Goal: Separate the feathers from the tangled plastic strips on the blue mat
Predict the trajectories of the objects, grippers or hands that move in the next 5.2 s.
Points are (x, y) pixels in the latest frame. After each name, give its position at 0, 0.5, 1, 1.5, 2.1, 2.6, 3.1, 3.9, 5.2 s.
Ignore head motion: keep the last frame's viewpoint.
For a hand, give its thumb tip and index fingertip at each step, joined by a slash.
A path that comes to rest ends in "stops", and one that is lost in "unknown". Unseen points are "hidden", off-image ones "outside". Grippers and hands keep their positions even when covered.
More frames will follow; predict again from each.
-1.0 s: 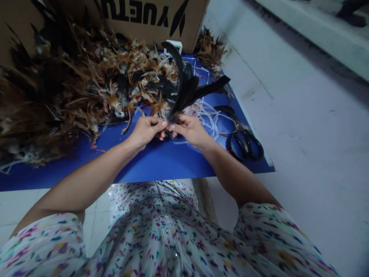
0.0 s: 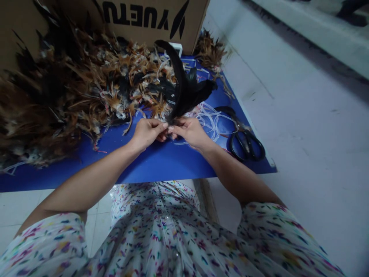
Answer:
bunch of long black feathers: (184, 91) (187, 90) (188, 92) (191, 97) (192, 101) (189, 103) (187, 103) (182, 104) (173, 112)
left hand: (174, 123)/(168, 131) (175, 124)/(169, 124) (168, 121)/(167, 119) (169, 125)/(172, 126) (170, 125)/(172, 131) (174, 123)/(169, 125) (174, 125)/(169, 124) (175, 122)/(168, 123) (180, 130)/(172, 128)
right hand: (166, 129)/(171, 130) (167, 129)/(168, 128) (168, 129)/(169, 128) (174, 123)/(170, 127) (174, 123)/(172, 126) (171, 123)/(172, 124) (173, 123)/(173, 124) (177, 122)/(173, 125) (176, 127)/(173, 129)

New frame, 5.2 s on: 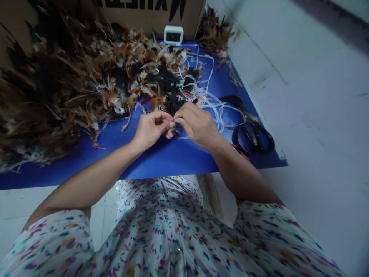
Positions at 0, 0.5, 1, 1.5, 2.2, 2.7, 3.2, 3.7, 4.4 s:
bunch of long black feathers: (173, 104) (173, 104) (174, 101) (178, 102) (178, 101) (176, 88) (169, 92) (174, 97) (170, 92)
left hand: (181, 123)/(172, 122) (180, 121)/(171, 122) (178, 121)/(170, 121) (177, 121)/(165, 120) (174, 119)/(160, 116) (156, 110)/(151, 108) (146, 110)/(140, 107) (149, 112)/(141, 104) (151, 110)/(139, 103)
right hand: (176, 120)/(173, 123) (179, 114)/(174, 115) (176, 117)/(176, 122) (175, 119)/(174, 124) (173, 121)/(164, 117) (166, 112)/(156, 109) (155, 110)/(148, 111) (153, 114)/(147, 114) (156, 112)/(154, 115)

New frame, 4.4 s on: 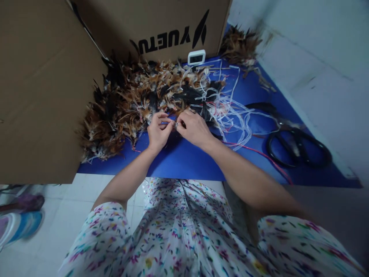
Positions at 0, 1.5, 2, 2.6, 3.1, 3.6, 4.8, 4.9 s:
bunch of long black feathers: (191, 106) (185, 98) (178, 100) (168, 90) (152, 92) hidden (86, 118) (86, 118)
left hand: (175, 121)/(166, 116) (171, 122)/(162, 118) (175, 122)/(172, 122) (172, 122)/(165, 119) (152, 126)/(145, 122) unknown

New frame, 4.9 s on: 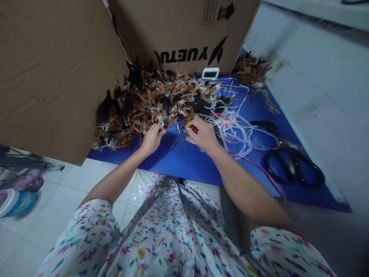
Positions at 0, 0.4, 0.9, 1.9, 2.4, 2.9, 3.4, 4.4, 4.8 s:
small bunch of brown feathers: (190, 121) (189, 123) (170, 120) (141, 101) (160, 108) (170, 114) (166, 112) (170, 117) (172, 117)
left hand: (163, 132)/(163, 134) (183, 134)/(180, 136) (173, 125)/(171, 128) (142, 107)/(143, 112) (159, 116)/(156, 119) (166, 122)/(162, 124) (162, 119)/(160, 122) (168, 124)/(165, 125) (168, 124)/(167, 124)
right hand: (187, 129)/(186, 130) (180, 131)/(184, 133) (181, 131)/(185, 131) (160, 128)/(160, 129) (170, 126)/(171, 127) (169, 126)/(169, 127) stops

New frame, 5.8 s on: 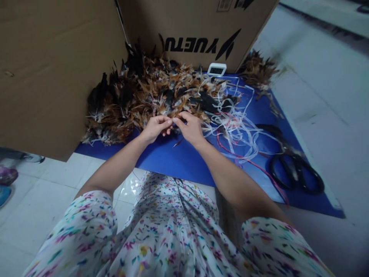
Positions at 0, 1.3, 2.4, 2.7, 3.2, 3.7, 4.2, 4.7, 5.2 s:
left hand: (176, 121)/(172, 125) (170, 116)/(166, 118) (172, 116)/(168, 120) (172, 118)/(167, 122) (173, 122)/(169, 125) (172, 118)/(168, 123) (175, 118)/(170, 123) (175, 118)/(172, 123) (175, 123)/(171, 126)

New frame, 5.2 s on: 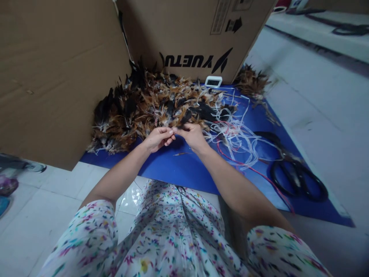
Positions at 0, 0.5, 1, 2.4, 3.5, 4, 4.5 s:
small bunch of brown feathers: (179, 122) (167, 107) (162, 106) (171, 114) (175, 118) stops
left hand: (177, 132)/(173, 135) (167, 120)/(164, 124) (162, 118)/(160, 120) (172, 125)/(169, 128) (175, 127)/(171, 132) stops
right hand: (171, 128)/(177, 134) (185, 124)/(183, 123) (185, 131)/(184, 134) (171, 130)/(175, 132) (179, 127)/(176, 131) stops

